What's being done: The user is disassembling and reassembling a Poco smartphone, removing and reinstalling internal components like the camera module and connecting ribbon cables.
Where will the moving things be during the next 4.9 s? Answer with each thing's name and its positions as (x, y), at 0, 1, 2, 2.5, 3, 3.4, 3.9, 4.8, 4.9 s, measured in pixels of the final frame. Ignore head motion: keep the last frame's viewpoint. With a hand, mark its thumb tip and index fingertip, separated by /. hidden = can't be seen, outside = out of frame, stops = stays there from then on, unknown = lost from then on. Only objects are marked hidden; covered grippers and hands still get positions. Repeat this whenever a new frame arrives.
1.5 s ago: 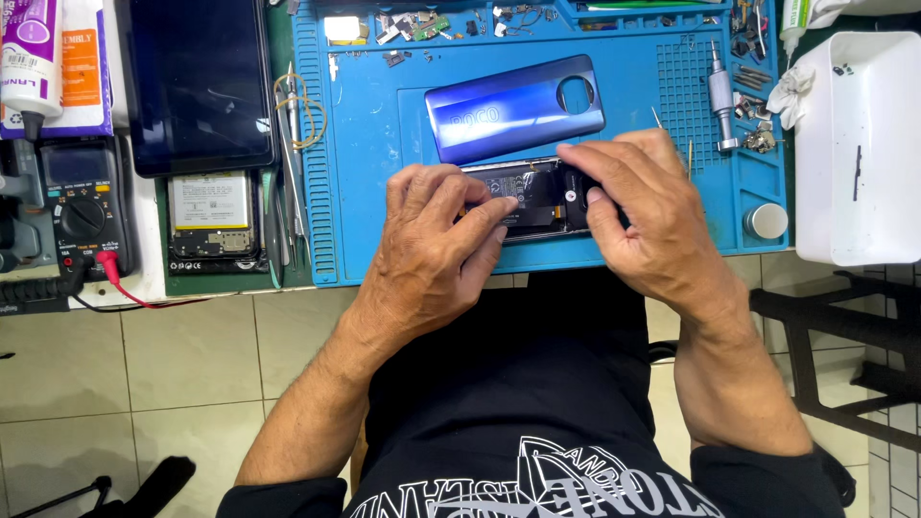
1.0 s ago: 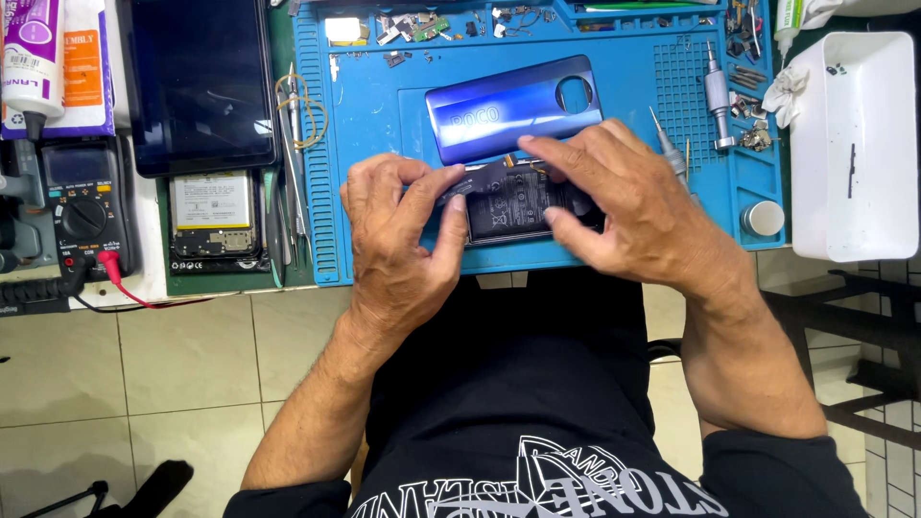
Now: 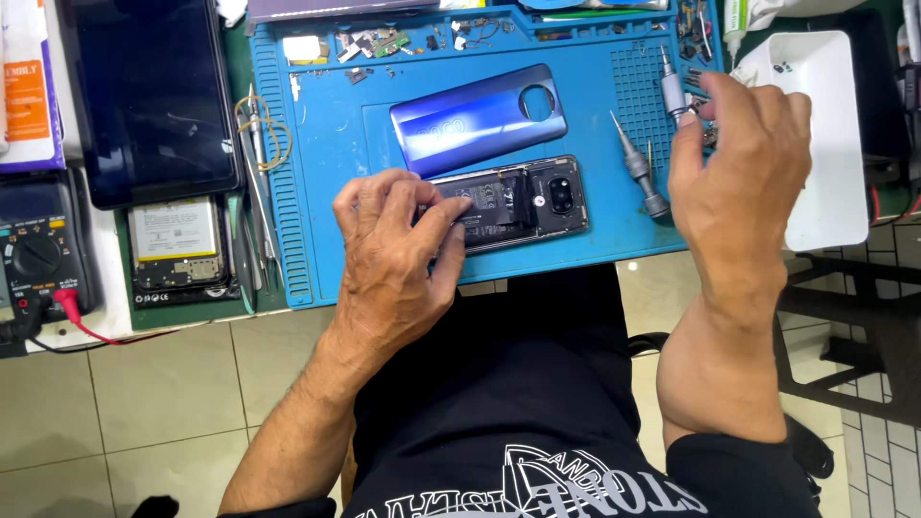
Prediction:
black ribbon cable: (481, 219) (460, 231) (466, 229) (463, 236) (472, 223) (473, 230) stops
silver precision screwdriver: (673, 95) (658, 97) (660, 101) (652, 102) stops
opened black smartphone: (507, 204) (502, 206) (507, 208) (487, 208) (475, 210) stops
left hand: (458, 224)/(467, 201) (431, 232)/(434, 203) (436, 227)/(437, 217) (440, 241)/(443, 185) (390, 234)/(397, 209) (412, 236)/(410, 221) (423, 228)/(417, 226) (407, 241)/(421, 234) (405, 241)/(419, 233)
right hand: (692, 112)/(699, 73) (668, 118)/(674, 89) (675, 118)/(681, 83) (483, 239)/(474, 219) (486, 228)/(479, 217) (485, 233)/(479, 224) (487, 235)/(484, 228) stops

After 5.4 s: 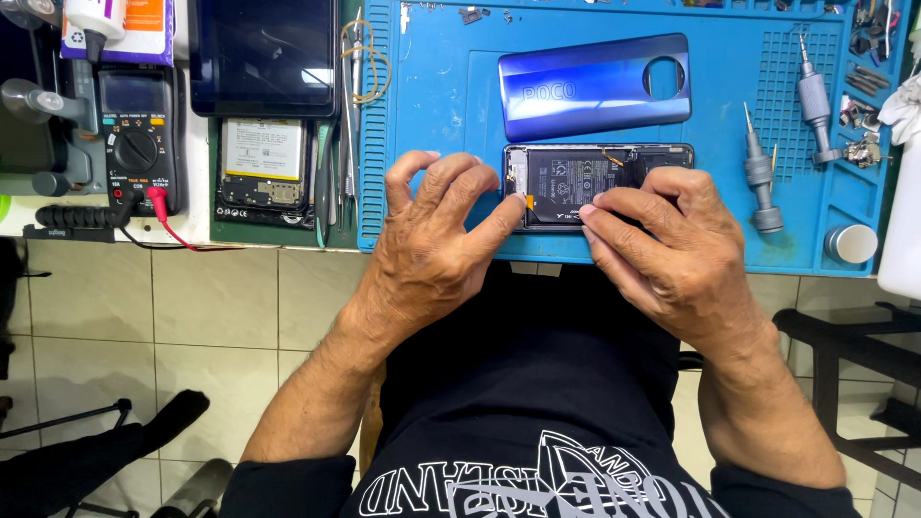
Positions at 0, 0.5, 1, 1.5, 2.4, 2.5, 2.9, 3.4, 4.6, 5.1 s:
black ribbon cable: (576, 213) (577, 213) (577, 212) (581, 214) (565, 212) (561, 213) (565, 215) (571, 168) (577, 202) (572, 203)
left hand: (482, 205)/(514, 202) (486, 201)/(517, 202) (496, 207)/(518, 203) (508, 196)/(521, 213) (528, 207)/(524, 189) (531, 193)/(510, 208) (541, 204)/(538, 204) (566, 212)/(554, 151) (548, 206)/(563, 181) (565, 209)/(574, 185)
right hand: (586, 219)/(586, 208) (589, 222)/(588, 211) (589, 222)/(589, 211) (603, 222)/(596, 209) (577, 215)/(571, 198) (574, 211)/(570, 191) (552, 210)/(558, 199) (619, 147)/(635, 152) (642, 193)/(628, 131) (598, 226)/(584, 204)

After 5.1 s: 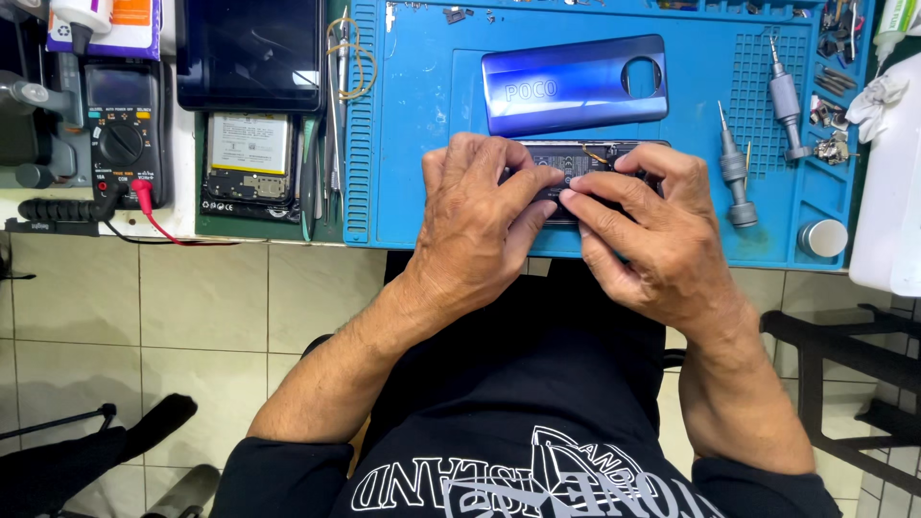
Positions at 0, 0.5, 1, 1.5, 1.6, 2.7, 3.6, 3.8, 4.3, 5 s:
black ribbon cable: (553, 194) (555, 200) (557, 204) (560, 206) (560, 205) (541, 205) (511, 156) (458, 133) stops
gray precision screwdriver: (734, 167) (734, 167) (734, 167) (734, 167) (734, 167) (734, 167) (795, 173) (792, 160) (723, 186) hidden
left hand: (547, 201)/(555, 177) (495, 209)/(498, 185) (473, 204)/(501, 193) (472, 204)/(504, 194) (468, 204)/(503, 195) (527, 209)/(523, 183) (562, 199)/(581, 166) (576, 195)/(584, 153) (601, 216)/(621, 173) (602, 212)/(606, 180)
right hand: (578, 216)/(564, 195) (576, 220)/(564, 199) (577, 219)/(567, 201) (587, 215)/(573, 203) (587, 215)/(572, 203) (561, 223)/(553, 201) (816, 161)/(822, 144) (787, 153)/(792, 118) (663, 195)/(724, 140) (618, 209)/(675, 194)

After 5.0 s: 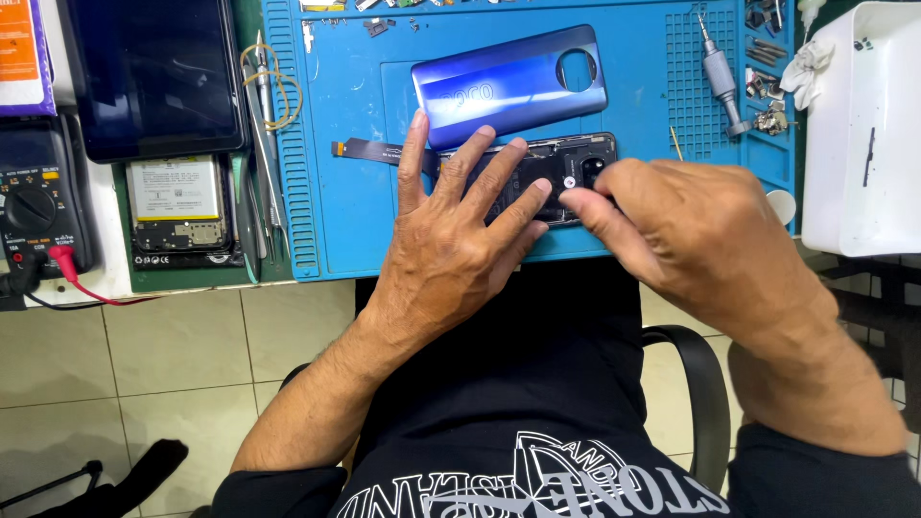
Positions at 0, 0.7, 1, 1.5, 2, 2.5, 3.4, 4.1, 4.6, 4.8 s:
gray precision screwdriver: hidden hidden hidden hidden (615, 196) (668, 149) hidden hidden (601, 159) (621, 159)
left hand: (548, 217)/(546, 186) (545, 220)/(542, 188) (546, 219)/(543, 185) (545, 221)/(544, 186) (559, 221)/(558, 191) (482, 129)/(478, 155) (400, 111)/(401, 112) (402, 113)/(412, 79) (518, 184)/(523, 167) (546, 204)/(556, 186)
right hand: (562, 213)/(615, 194) (573, 227)/(575, 163) (587, 206)/(585, 190) (600, 214)/(587, 172) (619, 212)/(600, 180) (640, 145)/(661, 117) (598, 187)/(562, 129) (602, 193)/(551, 143) (588, 193)/(577, 135) (610, 168)/(609, 145)

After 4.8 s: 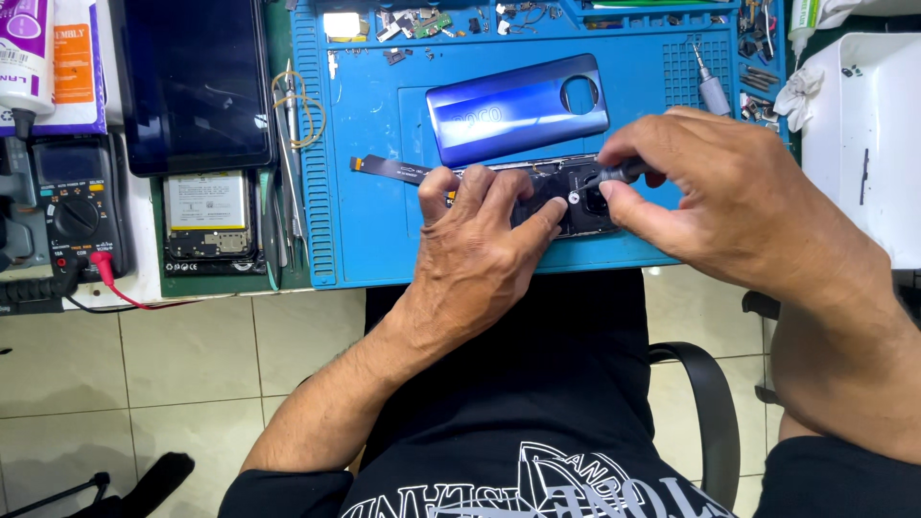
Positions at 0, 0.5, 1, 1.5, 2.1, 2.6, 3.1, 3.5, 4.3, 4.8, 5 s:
gray precision screwdriver: (622, 173) (659, 171) (645, 175) (625, 180) (601, 186) (643, 158) (630, 139) (589, 145) (594, 130) (655, 130) (683, 114)
left hand: (551, 215)/(561, 198) (513, 161)/(505, 179) (421, 132)/(415, 132) (419, 133)/(417, 135) (393, 136)/(414, 114) (551, 200)/(542, 180) (544, 204)/(528, 188) (543, 205)/(528, 186) (551, 209)/(529, 180) (558, 223)/(549, 184) (558, 211)/(547, 194)
right hand: (611, 182)/(610, 160) (630, 176)/(643, 164) (619, 184)/(634, 175) (598, 208)/(570, 164) (602, 189)/(594, 156) (617, 172)/(614, 154) (601, 144)/(610, 132) (589, 161)/(566, 128) (572, 169)/(586, 116) (646, 124)/(643, 115) (698, 106)/(693, 95)

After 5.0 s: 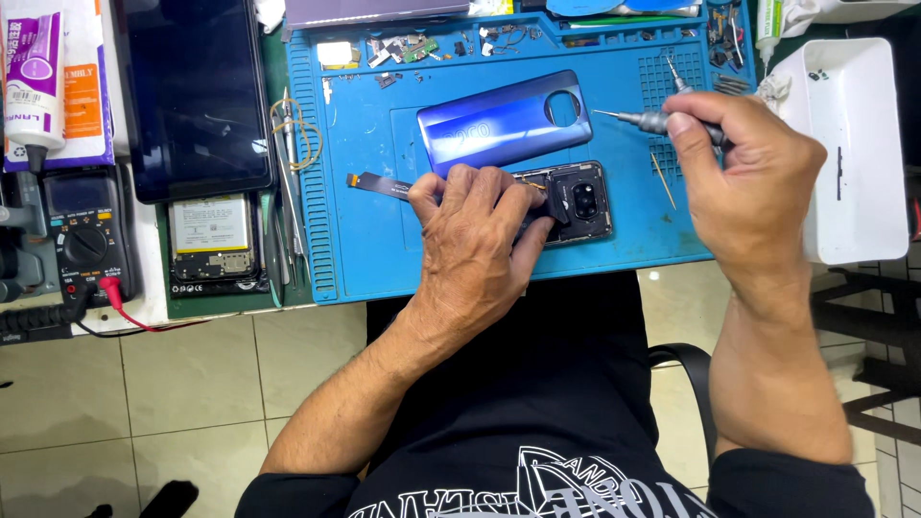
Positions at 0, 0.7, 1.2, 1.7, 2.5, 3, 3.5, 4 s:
black ribbon cable: (390, 186) (390, 186) (357, 190) (346, 193) (358, 190) (357, 190) (378, 225) (372, 206)
gray precision screwdriver: (656, 122) (661, 146) stops
opened black smartphone: (538, 206) (538, 206) (499, 213) (466, 211) (474, 213) (467, 216) (476, 221) (475, 222)
left hand: (546, 219)/(534, 203) (518, 200)/(553, 190) (516, 216)/(510, 197) (506, 227)/(487, 216) (516, 241)/(550, 210) (509, 238)/(540, 204) (371, 196)/(402, 189) (378, 179)/(389, 168)
right hand: (670, 114)/(665, 104) (588, 215)/(600, 177) (560, 216)/(587, 196) (566, 212)/(593, 210) (562, 220)/(558, 164) (550, 215)/(551, 159) stops

